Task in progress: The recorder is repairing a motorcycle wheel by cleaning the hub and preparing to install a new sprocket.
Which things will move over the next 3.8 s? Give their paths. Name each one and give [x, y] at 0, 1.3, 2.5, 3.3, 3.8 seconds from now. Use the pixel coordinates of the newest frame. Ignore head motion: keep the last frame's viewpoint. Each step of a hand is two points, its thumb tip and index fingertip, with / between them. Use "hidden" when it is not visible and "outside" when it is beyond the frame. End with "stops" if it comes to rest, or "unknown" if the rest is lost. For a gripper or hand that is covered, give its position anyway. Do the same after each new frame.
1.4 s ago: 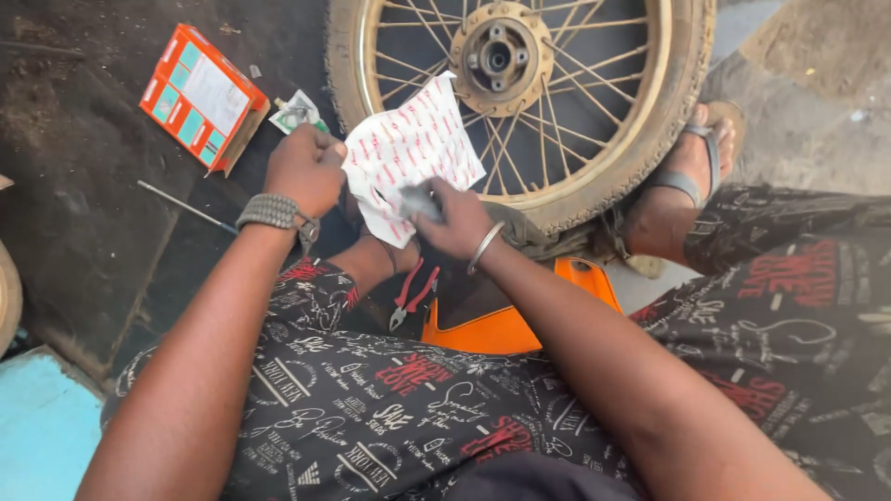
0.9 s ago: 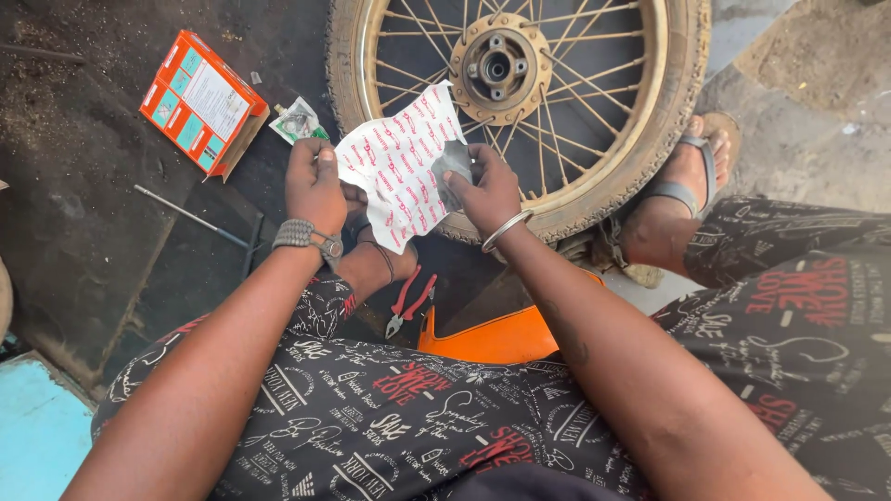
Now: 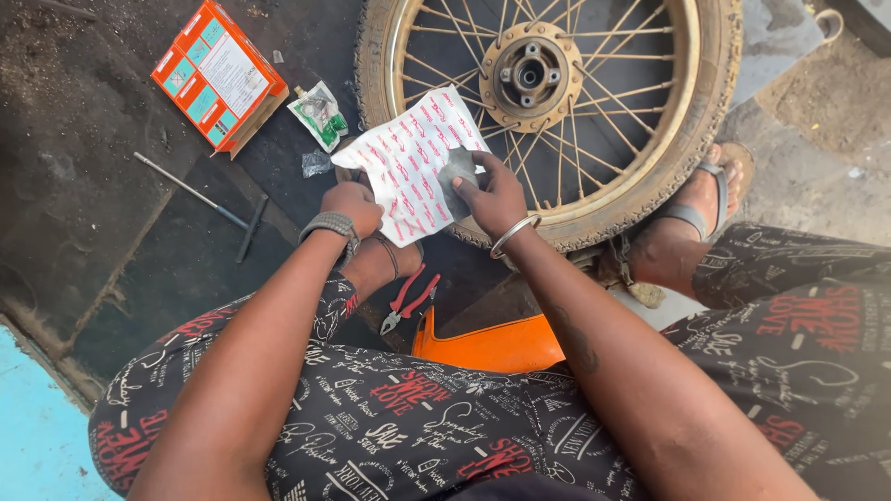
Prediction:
white packet with red print: [414, 164] [412, 116] [380, 167] [386, 171] [385, 149]
grey scrap of wrapping: [457, 178] [444, 236] [321, 41] [308, 73] [308, 73]
left hand: [382, 209]/[376, 211] [376, 133]/[368, 139] [365, 193]/[344, 178] [364, 143]/[347, 184] [340, 162]/[335, 157]
right hand: [455, 181]/[470, 156] [438, 239]/[445, 211] [323, 39]/[336, 20] [386, 145]/[396, 138] [404, 103]/[420, 101]

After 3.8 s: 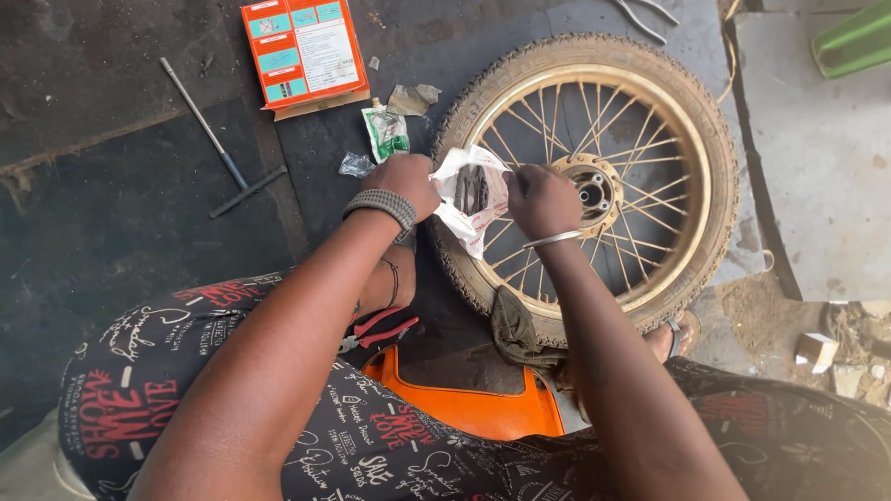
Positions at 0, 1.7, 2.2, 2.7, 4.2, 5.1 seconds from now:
white packet with red print: [471, 198] [526, 199] [434, 167] [449, 210] [425, 207] [336, 70]
grey metal sprocket: [472, 189] outside [863, 208] hidden [679, 232] [662, 241]
left hand: [429, 187]/[420, 181] [456, 205]/[456, 185] [411, 232]/[409, 214] [470, 205]/[443, 190] [409, 233]/[393, 168] [356, 130]/[359, 111]
right hand: [508, 174]/[518, 180] outside outside unknown

